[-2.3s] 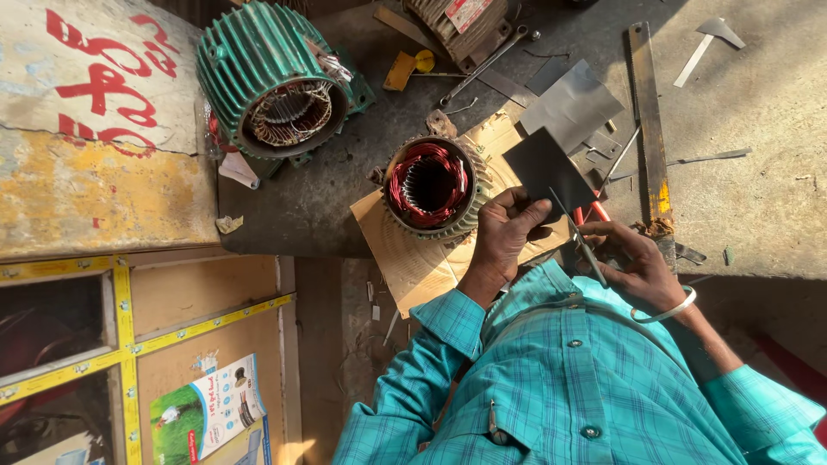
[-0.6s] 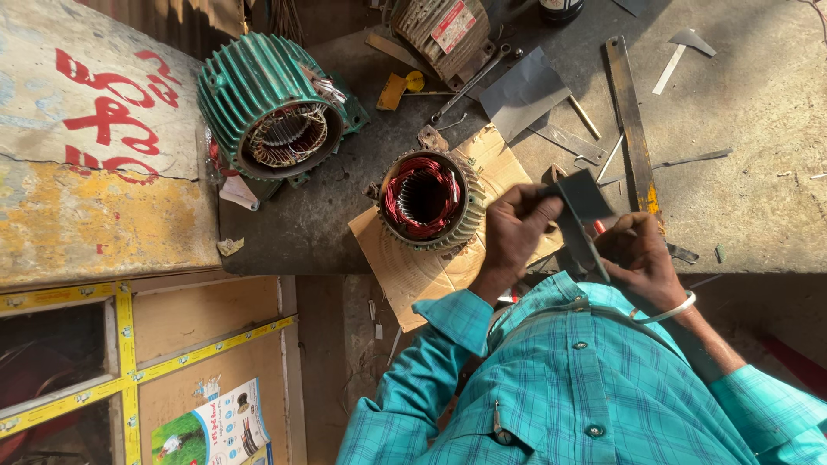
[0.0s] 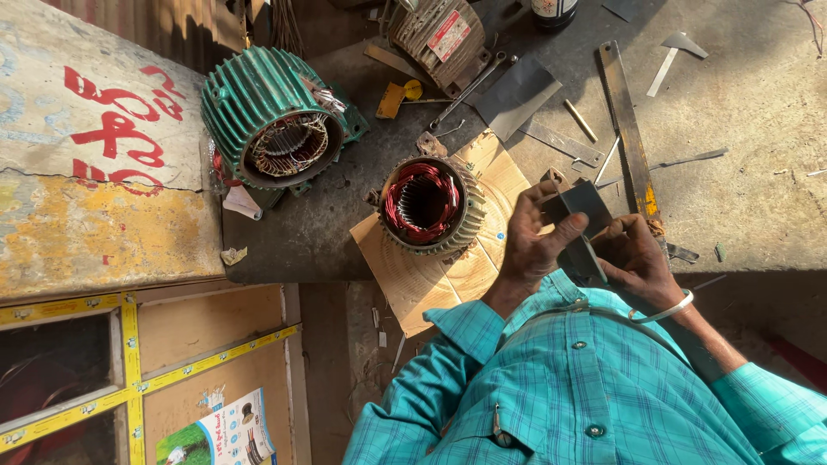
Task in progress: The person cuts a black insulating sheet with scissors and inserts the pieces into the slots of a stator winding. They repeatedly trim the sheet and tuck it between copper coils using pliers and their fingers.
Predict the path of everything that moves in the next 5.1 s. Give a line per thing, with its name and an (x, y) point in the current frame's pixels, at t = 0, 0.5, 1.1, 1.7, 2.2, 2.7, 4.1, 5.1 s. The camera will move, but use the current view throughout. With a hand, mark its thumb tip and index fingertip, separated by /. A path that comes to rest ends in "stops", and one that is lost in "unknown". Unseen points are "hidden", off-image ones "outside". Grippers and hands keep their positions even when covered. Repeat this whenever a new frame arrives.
green-handled scissors: (592, 256) (601, 272) (591, 251) (592, 257) (591, 256) (596, 252) (556, 218) (553, 180)
black insulating sheet piece: (576, 211) (483, 197) (545, 195) (551, 202) (562, 211) (573, 221) (339, 234) (346, 178)
black insulating offcut strip: hidden (502, 172) (533, 113) (533, 113) (533, 113) (533, 113) hidden hidden
left hand: (575, 219)/(561, 195) (478, 165)/(485, 178) (547, 201)/(539, 213) (552, 206)/(544, 216) (563, 217)/(556, 227) (581, 239)/(576, 240) (338, 236)/(337, 239) (348, 185)/(341, 183)
right hand: (597, 264)/(609, 235) (597, 282)/(591, 254) (597, 278)/(591, 245) (600, 283)/(593, 249) (599, 280)/(597, 247) (600, 275)/(610, 224) (546, 234)/(559, 227) (520, 201)/(528, 198)

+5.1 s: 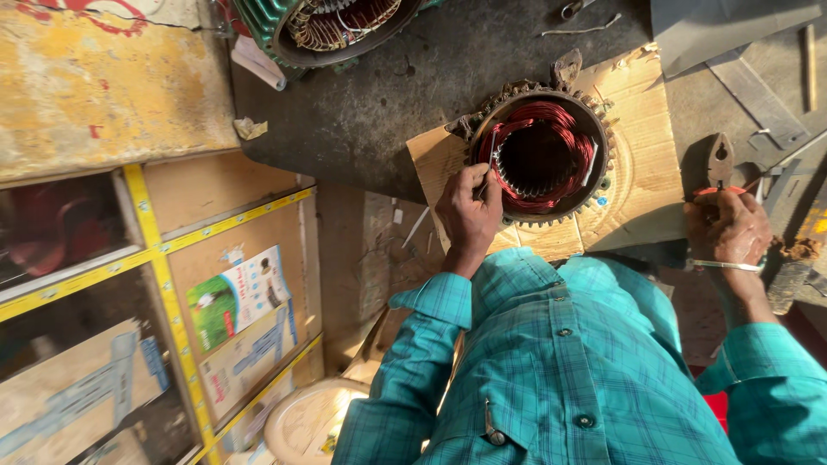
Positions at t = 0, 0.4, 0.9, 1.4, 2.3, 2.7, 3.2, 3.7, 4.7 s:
green-handled scissors: (757, 207) (795, 211) (812, 233) (806, 240) (690, 303) (706, 290) (756, 257) (774, 253) (678, 318)
black insulating sheet piece: (492, 161) (507, 147) (523, 150) (511, 152) hidden hidden hidden hidden hidden
left hand: (493, 172)/(484, 168) (507, 159)/(502, 160) (521, 165)/(513, 163) (513, 164)/(505, 166) (452, 205)/(445, 216) (470, 148)/(463, 137) (484, 103)/(469, 87) (500, 102)/(485, 98) (386, 232)/(384, 225)
right hand: (690, 212)/(704, 212) (704, 209)/(720, 216) (712, 219)/(724, 224) (701, 223)/(715, 223) (664, 288)/(687, 274) (670, 295)/(688, 277) (705, 274)/(730, 263) (718, 277)/(733, 269) (639, 306)/(670, 290)

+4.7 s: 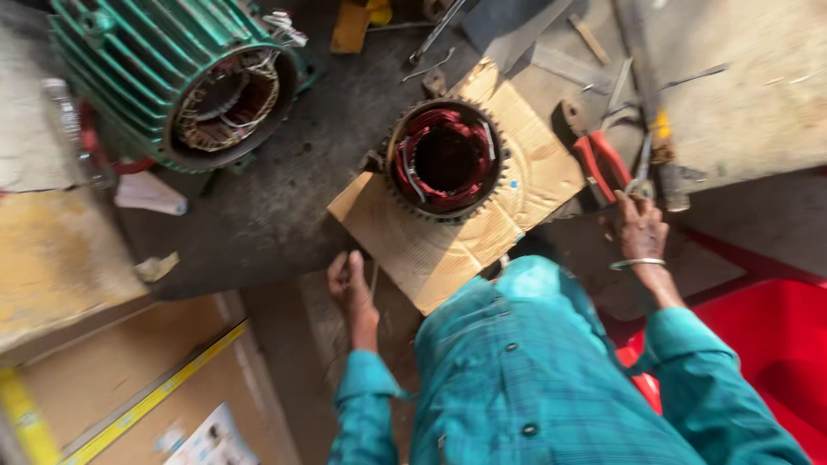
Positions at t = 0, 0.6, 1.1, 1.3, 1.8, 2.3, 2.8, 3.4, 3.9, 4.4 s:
black insulating sheet piece: hidden (380, 275) (424, 128) (419, 98) hidden hidden hidden hidden hidden hidden
left hand: (354, 255)/(349, 254) (376, 261)/(382, 252) (400, 137)/(402, 127) (402, 113)/(401, 102) (406, 110)/(407, 100) (400, 107)/(408, 98) (398, 103)/(400, 94) (384, 109)/(371, 92) (382, 112)/(375, 102) (362, 111)/(351, 92)
right hand: (605, 215)/(619, 186) (504, 219)/(492, 199) (449, 127)/(443, 119) (435, 101)/(429, 95) (443, 103)/(436, 95) (443, 92)/(441, 88) (430, 87)/(426, 83) (402, 91)/(393, 88) (410, 94)/(393, 91) (385, 25)/outside

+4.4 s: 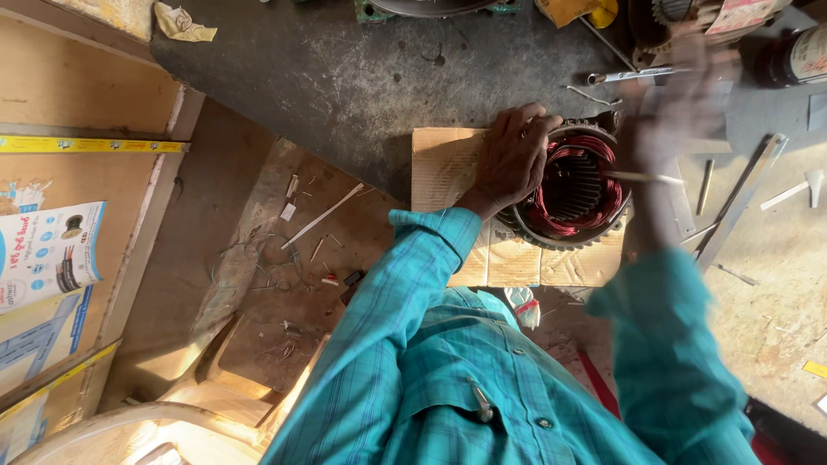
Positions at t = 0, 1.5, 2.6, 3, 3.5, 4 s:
left hand: (545, 136)/(555, 115) (516, 189)/(521, 177) (534, 213)/(543, 154) (519, 194)/(535, 134) (531, 176)/(520, 111) (547, 206)/(503, 145)
right hand: (620, 88)/(656, 53) (503, 350)/(512, 345) (562, 359)/(570, 352) (594, 200)/(623, 185) (547, 121)/(573, 99) (520, 121)/(543, 116)

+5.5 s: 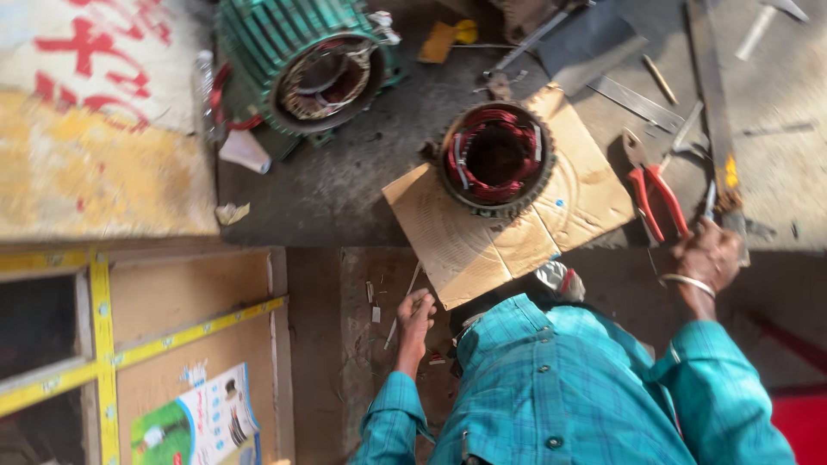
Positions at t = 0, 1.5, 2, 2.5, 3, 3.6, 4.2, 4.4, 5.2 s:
green-handled scissors: (708, 213) (465, 133) (450, 174) (427, 189) (424, 184) (422, 173) (420, 173) (419, 169) (403, 206)
stator with red copper windings: (496, 155) (471, 124) (469, 134) (446, 150) stops
left hand: (430, 298)/(427, 293) (421, 150)/(411, 123) (431, 136)/(431, 126) (442, 131)/(438, 131) (436, 134)/(434, 134) (408, 151)/(430, 133) (409, 149)/(432, 135) (405, 147)/(429, 134) (392, 154)/(418, 126)
right hand: (687, 226)/(711, 226) (461, 165)/(466, 142) (463, 182)/(447, 179) (430, 204)/(430, 190) (427, 198)/(430, 184) (426, 188)/(422, 182) (423, 185)/(419, 184) (421, 181)/(417, 180) (397, 223)/(404, 211)

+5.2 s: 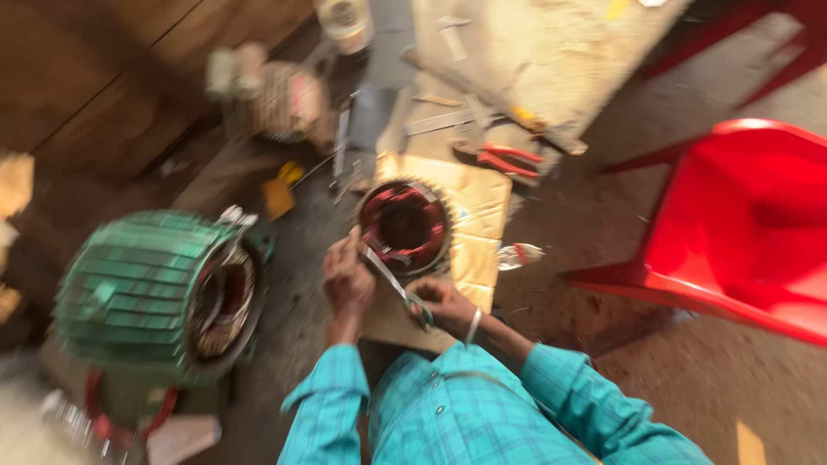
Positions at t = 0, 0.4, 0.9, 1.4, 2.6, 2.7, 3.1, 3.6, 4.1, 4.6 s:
green-handled scissors: (403, 292) (514, 307) (486, 137) (394, 151) (528, 176) (524, 166) (453, 151) (430, 156) (423, 155) (417, 157)
stator with red copper windings: (404, 225) (404, 225) (404, 225) (422, 194) (437, 215) (438, 215) (438, 201) (436, 191) stops
left hand: (354, 266)/(356, 229) (359, 264)/(364, 232) (376, 251)/(357, 240) (400, 240)/(384, 258) (385, 244)/(379, 242) (401, 232)/(388, 231) (400, 211)/(387, 207) stops
right hand: (413, 307)/(405, 296) (503, 309)/(500, 288) (477, 137)/(468, 127) (406, 161)/(387, 149) (536, 188)/(523, 165) (536, 180)/(521, 158) (472, 149)/(453, 144) (458, 142)/(437, 151) (449, 138)/(428, 150) (439, 142)/(421, 152)

